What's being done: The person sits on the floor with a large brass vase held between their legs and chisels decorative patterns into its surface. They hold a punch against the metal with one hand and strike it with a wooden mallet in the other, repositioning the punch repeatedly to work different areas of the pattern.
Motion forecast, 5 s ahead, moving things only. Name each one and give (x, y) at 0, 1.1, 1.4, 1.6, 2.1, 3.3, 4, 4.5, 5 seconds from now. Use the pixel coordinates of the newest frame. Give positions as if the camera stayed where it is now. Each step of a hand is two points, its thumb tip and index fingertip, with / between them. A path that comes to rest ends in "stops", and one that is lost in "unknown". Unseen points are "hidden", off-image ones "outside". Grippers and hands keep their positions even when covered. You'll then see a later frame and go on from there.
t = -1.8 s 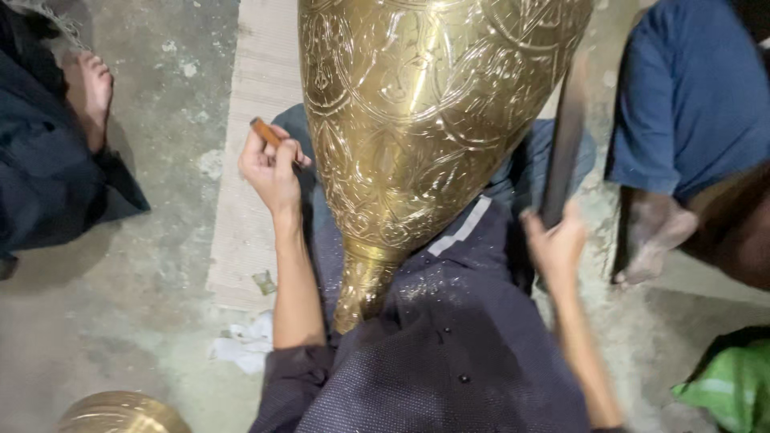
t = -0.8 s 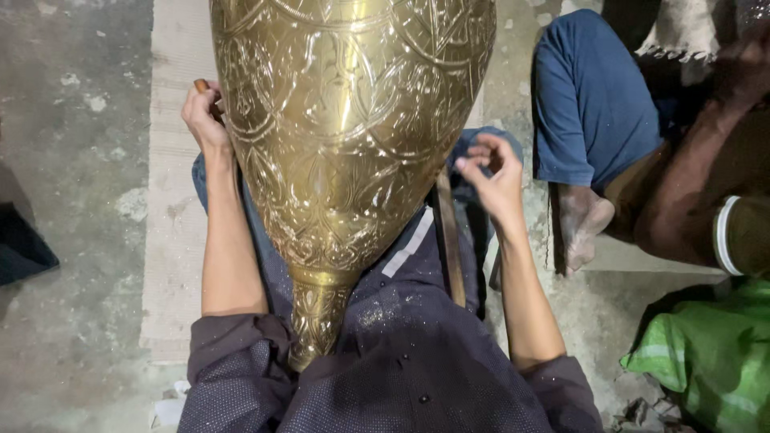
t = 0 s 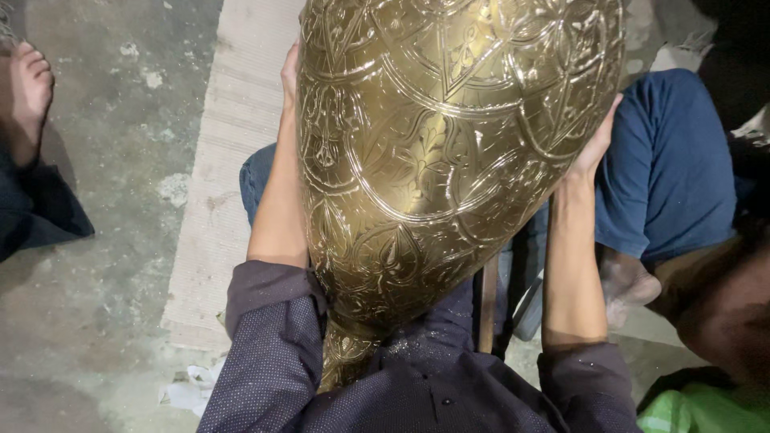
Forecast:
large engraved brass vase: (439, 132) (446, 186) stops
orange-handled metal punch: hidden (270, 85) (314, 101) (395, 133) (448, 136) (505, 142) (508, 156) (508, 158) (512, 162)
flat wooden stick mallet: (494, 296) (494, 296) (493, 290) (496, 287) (582, 263) (567, 252) (645, 203) (699, 183) (608, 151)
left hand: outside (296, 26)/(305, 20) (352, 66)/(342, 65) (424, 147)/(411, 110) (470, 158)/(466, 117) (516, 167)/(518, 138) (507, 178)/(524, 128) (508, 186)/(522, 140) (511, 185)/(529, 138)
right hand: (665, 2)/outside (496, 233)/(518, 209) (458, 265)/(507, 230) (467, 265)/(500, 235) (552, 265)/(577, 238) (513, 269)/(518, 263) (615, 231)/(656, 207) (673, 199)/(669, 171) (661, 195)/(679, 171)

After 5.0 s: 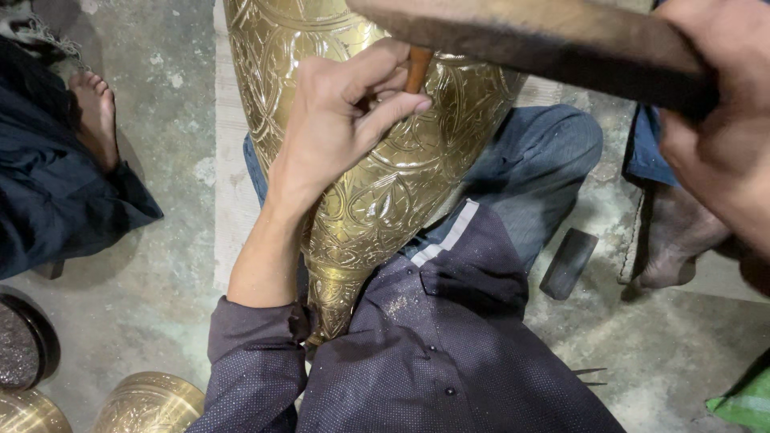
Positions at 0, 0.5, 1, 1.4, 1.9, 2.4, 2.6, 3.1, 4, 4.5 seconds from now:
flat wooden stick mallet: (565, 46) (628, 55) (618, 48) (594, 40) (635, 48) (556, 43) (624, 42) (609, 38) (580, 43) (602, 34)
left hand: (427, 102)/(424, 42) (426, 104)/(413, 69) (426, 109)/(418, 67) (426, 107)/(418, 70) (423, 105)/(419, 56) (426, 112)/(419, 71) (425, 105)/(422, 49) (425, 112)/(413, 78) (418, 115)/(408, 79) (414, 116)/(416, 68)
right hand: (662, 90)/(669, 50) (638, 85)/(615, 37) (617, 78)/(607, 29) (618, 82)/(607, 23) (607, 90)/(605, 20) (626, 94)/(600, 37) (614, 78)/(612, 13) (619, 86)/(614, 5) (610, 88)/(614, 23) (612, 92)/(625, 21)

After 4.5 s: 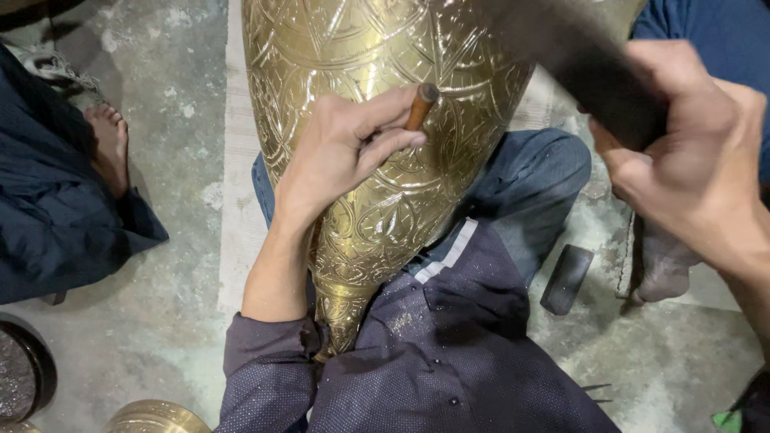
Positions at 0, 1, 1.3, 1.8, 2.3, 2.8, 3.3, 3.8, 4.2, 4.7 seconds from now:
orange-handled metal punch: (419, 112) (470, 150) (470, 154) (472, 153) (481, 152) (480, 150) stops
flat wooden stick mallet: (584, 70) (527, 190) (556, 196) (601, 190) (616, 196) (562, 200) (611, 179) (648, 182) (648, 190) (648, 179)
left hand: (421, 141)/(421, 98) (453, 174)/(465, 147) (454, 175)/(477, 155) (459, 178)/(468, 153) (463, 174)/(493, 143) (461, 175)/(481, 142) (466, 168)/(469, 152) (464, 178)/(447, 156) (465, 172)/(445, 158) (461, 173)/(451, 156)
right hand: (596, 116)/(602, 59) (524, 240)/(548, 212) (543, 231)/(565, 216) (553, 237)/(573, 222) (566, 244)/(585, 226) (570, 243)/(592, 223) (572, 235)/(598, 218) (568, 237)/(592, 229) (568, 231)/(590, 221) (577, 234)/(596, 219)

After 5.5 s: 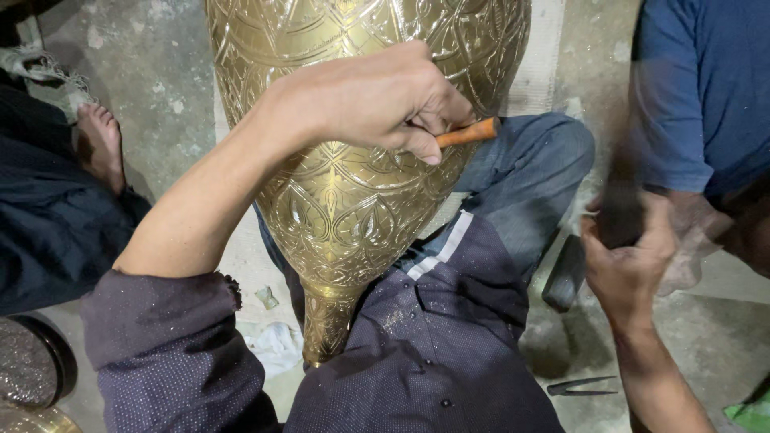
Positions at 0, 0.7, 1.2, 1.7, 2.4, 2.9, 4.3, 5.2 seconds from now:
orange-handled metal punch: (461, 136) (461, 135) (460, 135) (461, 136) (458, 136) (457, 135) (450, 109) (453, 113)
flat wooden stick mallet: (626, 174) (652, 167) (656, 162) (592, 191) (567, 176) (579, 177) (525, 146) (555, 144)
left hand: (434, 164)/(440, 129) (433, 166)/(429, 138) (435, 165)/(427, 143) (435, 165)/(442, 134) (432, 166)/(440, 130) (432, 165)/(437, 134) (438, 143)/(472, 92) (440, 145)/(472, 102)
right hand: (581, 214)/(605, 197) (581, 216)/(597, 205) (578, 215)/(603, 202) (583, 218)/(604, 208) (577, 213)/(602, 211) (577, 222)/(600, 212) (556, 202)/(577, 161) (582, 192)/(616, 168)

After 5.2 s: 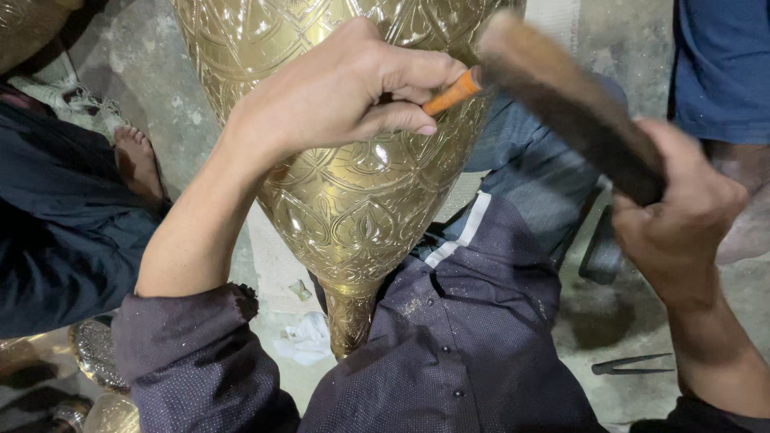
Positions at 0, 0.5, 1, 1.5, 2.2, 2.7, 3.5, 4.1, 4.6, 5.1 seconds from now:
orange-handled metal punch: (448, 96) (448, 98) (445, 97) (443, 101) (443, 104) (440, 104) (440, 107) (441, 108) (440, 111) (439, 115)
flat wooden stick mallet: (577, 111) (628, 122) (667, 117) (593, 142) (645, 142) (565, 124) (536, 100) (617, 112) (613, 118) (651, 142)
left hand: (438, 132)/(467, 82) (432, 138)/(458, 85) (433, 135)/(462, 84) (430, 144)/(456, 87) (424, 147)/(449, 96) (429, 143)/(449, 94) (425, 144)/(448, 100) (424, 147)/(437, 107) (425, 149)/(421, 113) (420, 149)/(436, 113)
right hand: (614, 163)/(652, 132) (601, 168)/(645, 139) (602, 174)/(648, 144) (603, 177)/(625, 155) (587, 183)/(622, 150) (581, 175)/(616, 141) (568, 169)/(604, 135) (553, 167)/(599, 135) (555, 166)/(606, 131) (578, 181)/(621, 152)

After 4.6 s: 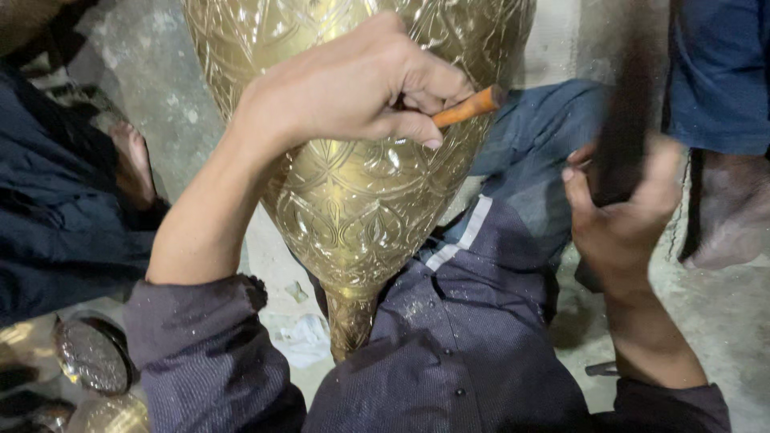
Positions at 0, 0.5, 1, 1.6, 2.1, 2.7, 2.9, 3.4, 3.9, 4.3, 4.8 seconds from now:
orange-handled metal punch: (461, 109) (459, 113) (399, 58) (436, 117) (435, 121) (436, 123) (438, 122) (439, 120) (437, 118) (433, 119) (430, 118)
flat wooden stick mallet: (626, 120) (661, 144) (607, 157) (544, 155) (660, 148) (544, 152) (552, 148) (578, 145) (654, 136) (610, 157) (674, 130)
left hand: (443, 147)/(442, 111) (438, 146)/(456, 112) (402, 113)/(431, 31) (422, 149)/(464, 98) (419, 153)/(468, 106) (416, 153)/(467, 112) (417, 153)/(469, 106) (417, 152)/(460, 110) (415, 151)/(455, 107) (409, 154)/(435, 115) (411, 152)/(430, 114)
right hand: (566, 166)/(618, 133) (588, 181)/(632, 154) (549, 211)/(584, 185) (507, 218)/(531, 201) (542, 196)/(568, 194) (560, 187)/(592, 170) (575, 178)/(598, 173) (567, 184)/(600, 175) (565, 189)/(595, 176) (569, 185)/(595, 181) (574, 184)/(600, 182)

